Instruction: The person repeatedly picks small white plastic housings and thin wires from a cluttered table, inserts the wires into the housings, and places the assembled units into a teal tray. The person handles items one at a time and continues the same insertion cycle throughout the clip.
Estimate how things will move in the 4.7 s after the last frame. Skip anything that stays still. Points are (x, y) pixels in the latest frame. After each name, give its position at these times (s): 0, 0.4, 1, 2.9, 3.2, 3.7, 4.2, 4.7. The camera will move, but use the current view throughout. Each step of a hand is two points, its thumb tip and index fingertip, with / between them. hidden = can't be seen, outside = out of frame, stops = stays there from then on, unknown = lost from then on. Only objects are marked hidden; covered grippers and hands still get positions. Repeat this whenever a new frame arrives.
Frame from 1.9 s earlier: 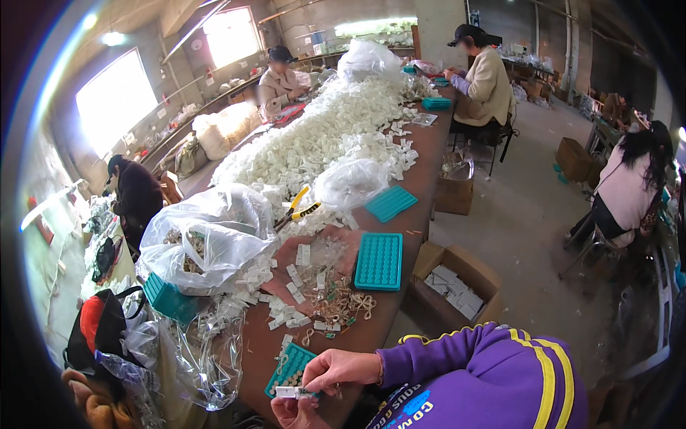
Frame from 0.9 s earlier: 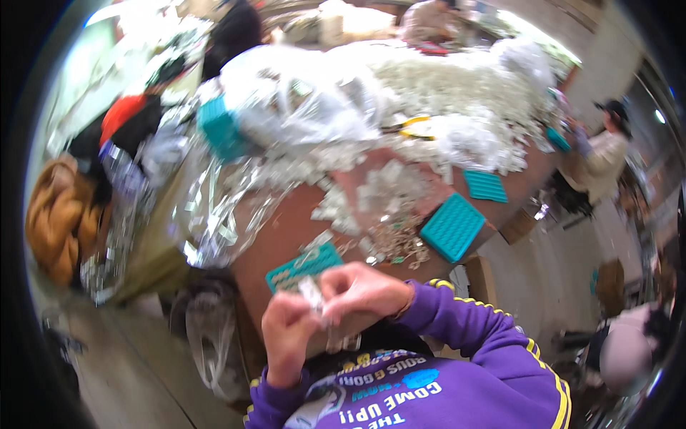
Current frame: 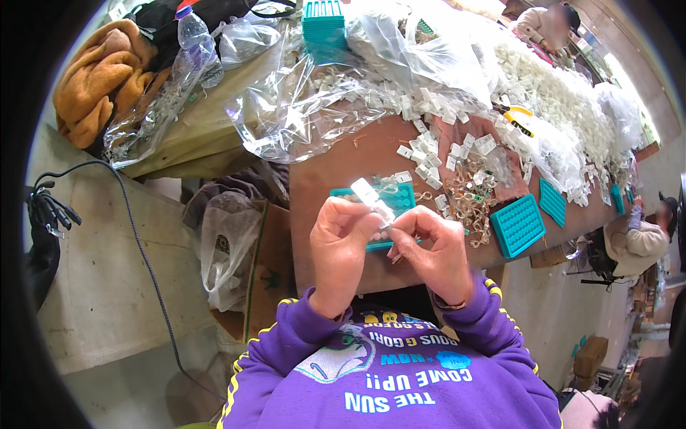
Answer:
small white hinged plastic housing: (373, 203) (343, 194) (337, 205) (380, 214) (377, 208) (360, 203) (383, 210) (363, 206)
coiled thin wire with LED: (394, 254) (379, 253) (356, 252) (378, 263) (384, 266) (370, 257) (385, 259) (371, 259)
left hand: (376, 216)/(365, 213) (329, 205)/(338, 199) (324, 212)/(330, 207) (369, 224)/(374, 219) (363, 217)/(372, 214) (344, 209)/(355, 205) (372, 220)/(375, 218) (352, 216)/(355, 215)
right hand: (391, 234)/(394, 232) (414, 216)/(412, 202) (402, 227)/(401, 220) (394, 223)/(389, 213) (394, 232)/(381, 219) (398, 222)/(397, 214) (394, 221)/(396, 212) (382, 231)/(375, 217)

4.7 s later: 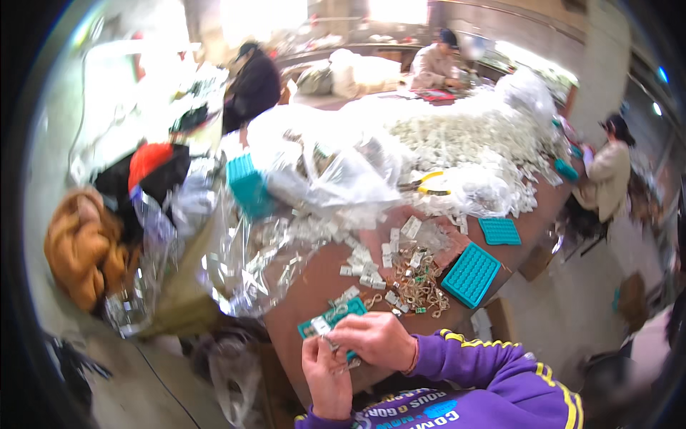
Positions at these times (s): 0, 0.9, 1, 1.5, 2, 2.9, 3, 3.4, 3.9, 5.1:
small white hinged plastic housing: (323, 330) (339, 365) (342, 373) (368, 372) (389, 390) (372, 374) (367, 368) (313, 368) (309, 358) (313, 361)
coiled thin wire with LED: (347, 366) (369, 383) (371, 385) (383, 395) (404, 404) (390, 392) (381, 386) (330, 378) stops
left hand: (319, 340)/(321, 338) (320, 359)/(329, 349) (324, 365)/(336, 352) (366, 379)/(368, 358) (383, 390)/(381, 379) (357, 374)/(363, 361) (352, 373)/(355, 359) (307, 374)/(303, 359) (300, 365)/(302, 350) (301, 367)/(304, 351)
right hand: (345, 343)/(333, 336) (355, 380)/(345, 366) (358, 383)/(348, 371) (382, 380)/(375, 371) (398, 393)/(383, 392) (383, 373)/(372, 367) (389, 360)/(381, 351) (345, 260)/(342, 256) (324, 241)/(325, 236) (324, 235)/(321, 234)

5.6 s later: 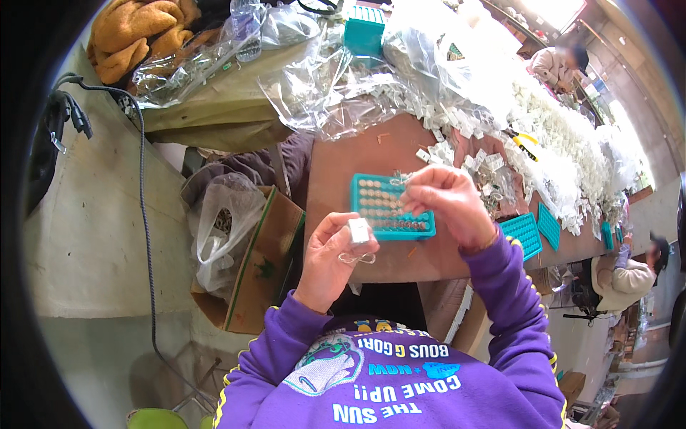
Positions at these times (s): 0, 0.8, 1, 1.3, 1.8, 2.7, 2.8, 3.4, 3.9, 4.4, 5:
small white hinged plastic housing: (358, 231) (416, 249) (419, 250) (420, 252) (419, 253) hidden hidden hidden hidden hidden hidden
coiled thin wire with LED: (358, 258) (402, 275) (403, 277) (403, 278) (404, 280) hidden hidden hidden hidden hidden hidden
small white hinged plastic housing: hidden (424, 156) (424, 156) (424, 156) (424, 156) (424, 156) (424, 156) (428, 156) (437, 149) (396, 225) (389, 240)
coiled thin wire with LED: hidden (439, 198) (439, 198) (439, 198) (439, 198) (439, 198) (439, 198) (439, 198) (459, 210) (480, 223) (456, 249)
left hand: (346, 228)/(356, 216) (405, 240)/(414, 231) (412, 243)/(418, 235) (411, 244)/(419, 238) (411, 246)/(419, 238) (412, 143)/(415, 136) (415, 150)/(419, 144) (416, 148)/(416, 146) (421, 150)/(424, 133) (383, 211)/(391, 189) (406, 239)/(406, 224)
right hand: (415, 189)/(409, 186) (428, 245)/(434, 242) (429, 250)/(434, 246) (432, 249)/(437, 247) (431, 252)/(434, 249) (461, 273)/(463, 270) (460, 277)/(463, 275) (451, 218)/(454, 210) (435, 196)/(432, 190) (484, 196)/(487, 192) (445, 247)/(457, 244)

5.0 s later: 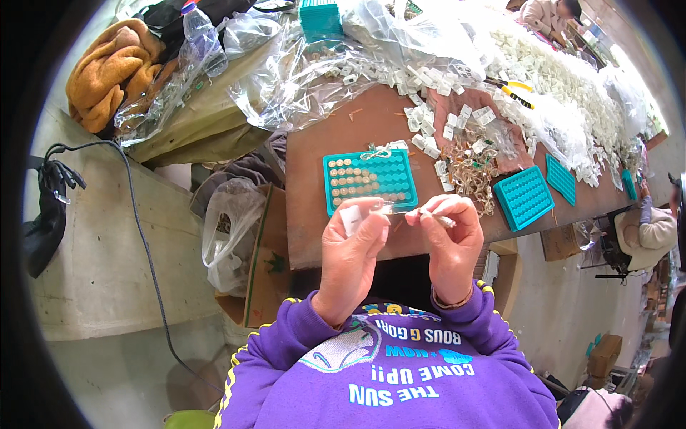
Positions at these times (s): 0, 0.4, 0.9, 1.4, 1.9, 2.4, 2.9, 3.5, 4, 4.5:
small white hinged plastic housing: (350, 219) (336, 219) (373, 233) (365, 243) (364, 237) (368, 241) (368, 234) (372, 227) (392, 242) (382, 222)
coiled thin wire with LED: (431, 218) (422, 239) (417, 273) (411, 280) (407, 277) (402, 274) (396, 270) (406, 266) (403, 293) hidden
left hand: (373, 214)/(375, 198) (362, 215)/(367, 209) (388, 236)/(392, 234) (381, 242)/(383, 240) (386, 237)/(386, 237) (390, 238)/(390, 245) (370, 242)/(380, 217) (379, 247)/(365, 237) (390, 263)/(383, 248) (389, 239)/(378, 234)
right hand: (421, 218)/(434, 213) (412, 241)/(426, 243) (412, 247)/(406, 245) (401, 258)/(396, 262) (398, 254)/(404, 245) (399, 256)/(400, 246) (411, 234)/(405, 229) (394, 240)/(388, 237) (397, 261)/(399, 252) (402, 249)/(403, 245)

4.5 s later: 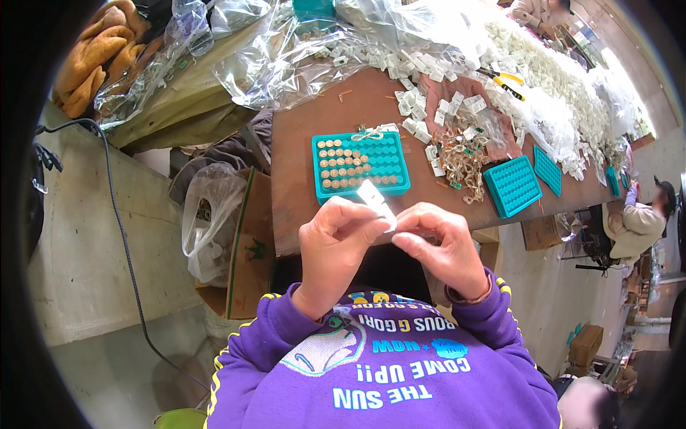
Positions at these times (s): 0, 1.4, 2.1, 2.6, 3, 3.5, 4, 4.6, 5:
small white hinged plastic housing: (377, 205) (370, 203) (339, 196) (347, 197) (351, 195) (357, 199) (360, 202) (347, 196) (359, 198)
coiled thin wire with LED: hidden (374, 254) (357, 256) (358, 259) (356, 249) (360, 252) (356, 260) (355, 260) (356, 252)
left hand: (383, 223)/(371, 217) (357, 210)/(362, 214) (329, 206)/(331, 201) (335, 207)/(339, 199) (337, 204)/(343, 197) (348, 210)/(350, 202) (347, 209)/(355, 203) (331, 202)/(340, 197) (349, 206)/(353, 202)
right hand: (397, 233)/(397, 229) (374, 238)/(377, 229) (398, 179)/(398, 171) (390, 174)/(387, 167) (387, 179)/(386, 172) (374, 211)/(366, 202) (374, 215)/(365, 202) (381, 179)/(382, 172) (375, 203)/(375, 195)

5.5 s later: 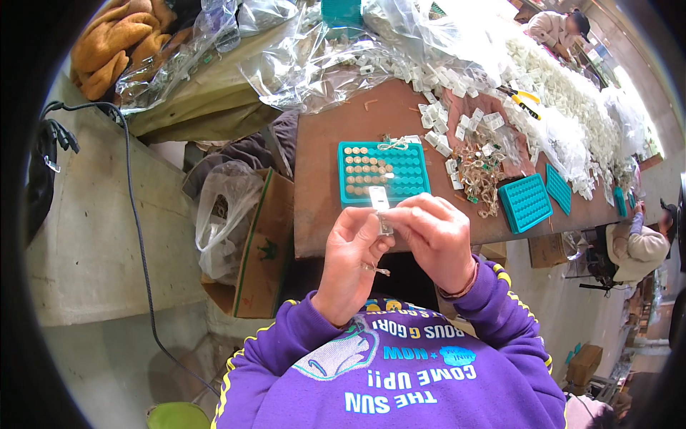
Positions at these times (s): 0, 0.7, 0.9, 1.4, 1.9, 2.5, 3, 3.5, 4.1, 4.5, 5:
small white hinged plastic housing: (382, 210) (402, 222) (398, 223) (402, 218) (402, 226) (383, 220) (386, 222) (406, 221) (409, 228) stops
coiled thin wire with LED: (377, 269) (382, 271) (382, 270) (399, 265) (397, 262) (379, 255) (382, 260) (395, 259) (391, 259) (393, 262) (392, 264)
left hand: (370, 215)/(374, 213) (385, 215)/(402, 206) (380, 210)/(399, 201) (396, 225)/(401, 207) (386, 218)/(401, 205) (364, 219)/(374, 203) (371, 222)/(381, 208) (391, 217)/(406, 208) (400, 221)/(411, 211) stops
right hand: (394, 223)/(393, 214) (412, 209)/(415, 201) (406, 229)/(404, 212) (409, 229)/(410, 216) (409, 233)/(414, 216) (428, 155)/(426, 154) (438, 148)/(435, 136) (419, 215)/(420, 204) (424, 230)/(429, 223) stops

